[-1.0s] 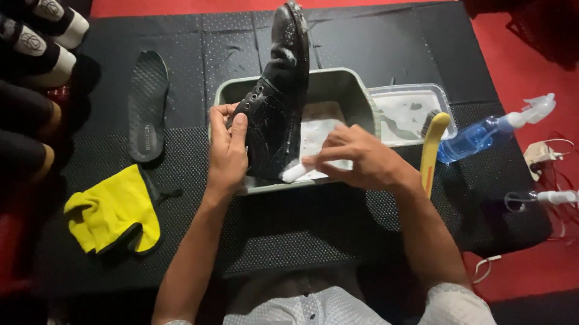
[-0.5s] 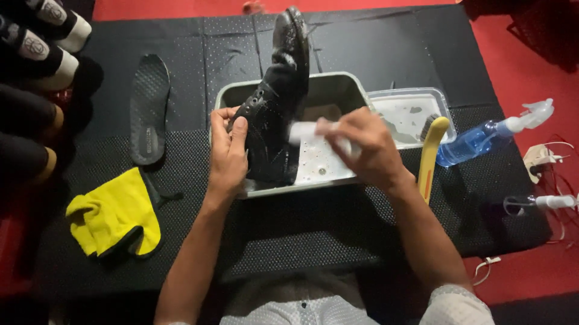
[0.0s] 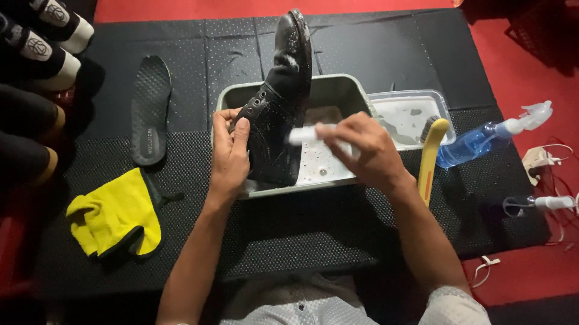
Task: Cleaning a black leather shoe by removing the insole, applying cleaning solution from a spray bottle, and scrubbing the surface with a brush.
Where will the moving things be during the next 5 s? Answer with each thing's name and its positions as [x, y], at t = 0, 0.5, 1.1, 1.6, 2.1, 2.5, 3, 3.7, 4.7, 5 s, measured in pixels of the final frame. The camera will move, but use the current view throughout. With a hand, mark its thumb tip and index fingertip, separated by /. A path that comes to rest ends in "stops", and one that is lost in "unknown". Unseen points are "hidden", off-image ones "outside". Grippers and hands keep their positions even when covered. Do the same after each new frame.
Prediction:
small white brush: [316, 135] [313, 166] [313, 167] [319, 140] [316, 135] [314, 163] [320, 121] [306, 155] [290, 156] [288, 139]
right hand: [327, 146]/[320, 143] [326, 163]/[322, 163] [325, 161]/[323, 159] [331, 147]/[323, 141] [327, 150]/[319, 141] [327, 158]/[325, 156] [331, 136]/[326, 129] [316, 146]/[310, 143] [308, 157]/[294, 154] [307, 149]/[289, 143]

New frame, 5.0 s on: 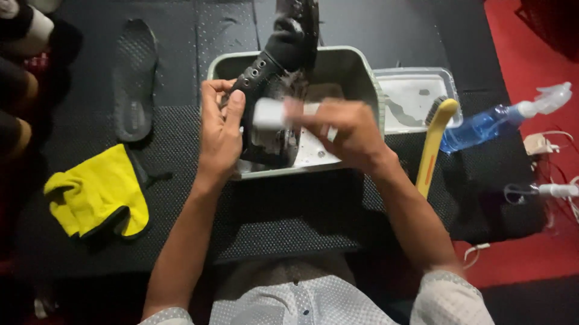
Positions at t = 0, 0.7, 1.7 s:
small white brush: [285, 115] [298, 95] [293, 136]
right hand: [305, 127]/[287, 119] [313, 116]/[298, 101] [314, 131]/[300, 130]

